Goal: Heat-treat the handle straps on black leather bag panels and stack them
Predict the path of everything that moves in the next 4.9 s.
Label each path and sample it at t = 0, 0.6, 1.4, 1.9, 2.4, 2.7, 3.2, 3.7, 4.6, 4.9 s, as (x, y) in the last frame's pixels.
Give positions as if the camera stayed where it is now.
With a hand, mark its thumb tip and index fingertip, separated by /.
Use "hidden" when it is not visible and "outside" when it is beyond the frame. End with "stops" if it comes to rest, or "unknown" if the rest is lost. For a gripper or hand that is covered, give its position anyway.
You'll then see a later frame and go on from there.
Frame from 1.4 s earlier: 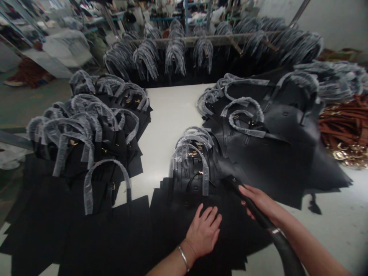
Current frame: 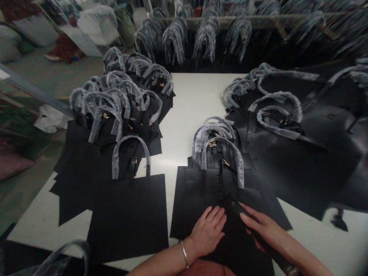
black hot-air nozzle with hose: (250, 225) (245, 231) (202, 203) (202, 206) (221, 221) (214, 223) (214, 219) (213, 218) (225, 220) (220, 227)
black leather bag panel with plastic-wrapped handle: (225, 226) (225, 226) (225, 226) (225, 226) (228, 214) (231, 213) (230, 212) (232, 212) (232, 216) (233, 218)
right hand: (241, 212)/(236, 203) (237, 214)/(233, 206) (192, 192)/(196, 185) (191, 197)/(195, 188) (213, 213)/(216, 202) (205, 214)/(208, 204) (206, 211)/(208, 203) (207, 212)/(209, 203) (217, 212)/(220, 199) (212, 220)/(215, 206)

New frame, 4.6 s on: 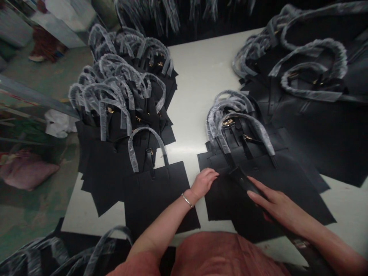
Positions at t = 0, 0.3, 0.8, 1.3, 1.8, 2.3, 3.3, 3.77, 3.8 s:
black hot-air nozzle with hose: (259, 198) (254, 205) (247, 203) (247, 208) (241, 204) (232, 197) (237, 190) (230, 183) (227, 180)
left hand: (217, 177)/(220, 175) (218, 176)/(217, 177) (218, 172)/(217, 176) (208, 163)/(212, 166) (222, 197)/(225, 191) (223, 199)/(225, 194) (240, 209)/(239, 202) stops
right hand: (250, 191)/(247, 178) (245, 200)/(243, 186) (241, 201)/(239, 186) (239, 203)/(237, 189) (232, 194)/(231, 183) (221, 188)/(222, 179) (226, 183)/(227, 175) (220, 175)/(222, 167) (219, 173)/(221, 165)

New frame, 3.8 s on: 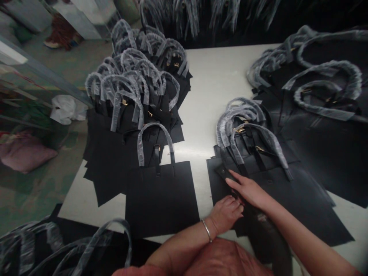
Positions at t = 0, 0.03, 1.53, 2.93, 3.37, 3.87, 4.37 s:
black hot-air nozzle with hose: (237, 189) (234, 185) (250, 196) (242, 195) (240, 192) stops
left hand: (244, 217)/(242, 210) (244, 217)/(242, 210) (214, 156)/(214, 159) (233, 205)/(237, 203) (232, 204)/(238, 201) (232, 207)/(236, 204) (229, 205)/(232, 204)
right hand: (229, 179)/(229, 172) (228, 177)/(228, 170) (245, 189)/(243, 181) (233, 188)/(230, 178) (230, 185)/(231, 177) unknown

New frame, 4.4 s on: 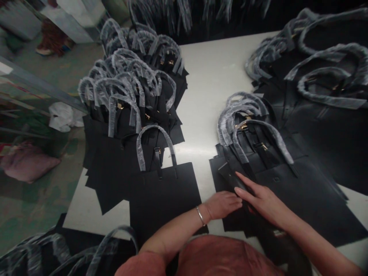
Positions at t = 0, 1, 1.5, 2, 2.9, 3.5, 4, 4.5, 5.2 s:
black hot-air nozzle with hose: (244, 192) (237, 189) (232, 185) (229, 181) (224, 174) (240, 190) (250, 176) (276, 192) (318, 219)
black leather bag panel with plastic-wrapped handle: (290, 206) (285, 205) (285, 205) (285, 205) (285, 205) (285, 205) (285, 205) (285, 205) (298, 213)
left hand: (235, 206)/(238, 204) (204, 147)/(203, 150) (221, 192)/(223, 190) (218, 192)/(224, 188) (219, 193)/(223, 188) (243, 216)/(246, 201) (241, 215)/(244, 200) (233, 195)/(233, 192) (257, 159)/(261, 159)
right hand: (235, 187)/(235, 174) (227, 181)/(228, 172) (219, 175)/(221, 168) unknown

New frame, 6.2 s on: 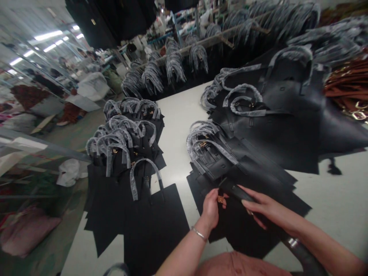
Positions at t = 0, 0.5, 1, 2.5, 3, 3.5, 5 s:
black hot-air nozzle with hose: (250, 203) (264, 214) (262, 210) (279, 190) (317, 204) outside (231, 202)
black leather bag panel with plastic-wrapped handle: (239, 202) (241, 207) (240, 207) (241, 199) (282, 181) (241, 204) (229, 222)
left hand: (220, 189)/(224, 194) (234, 199)/(227, 192) (232, 202)/(227, 190) (230, 186)/(226, 173) (239, 165)/(240, 165) (201, 180)/(202, 181) (224, 213)/(229, 207)
right hand: (243, 201)/(236, 188) (253, 209)/(247, 193) (247, 203)/(243, 188) (260, 178)/(259, 171) unknown

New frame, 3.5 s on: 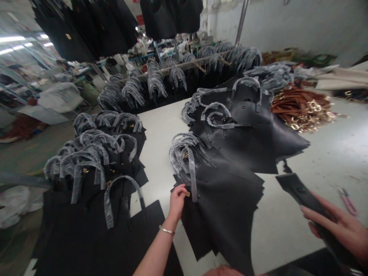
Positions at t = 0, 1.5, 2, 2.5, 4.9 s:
black hot-air nozzle with hose: (312, 209) (213, 211) (212, 209) (196, 227) (247, 212)
black leather bag panel with plastic-wrapped handle: (220, 211) (211, 232) (205, 235) stops
left hand: (184, 193)/(185, 194) (208, 225)/(212, 217) (215, 240)/(219, 233) (216, 246)/(222, 239) (196, 194)/(196, 186)
right hand: (302, 207)/(300, 194) (204, 210)/(204, 200) (203, 210)/(203, 197) (190, 228)/(188, 211) (238, 210)/(242, 196)

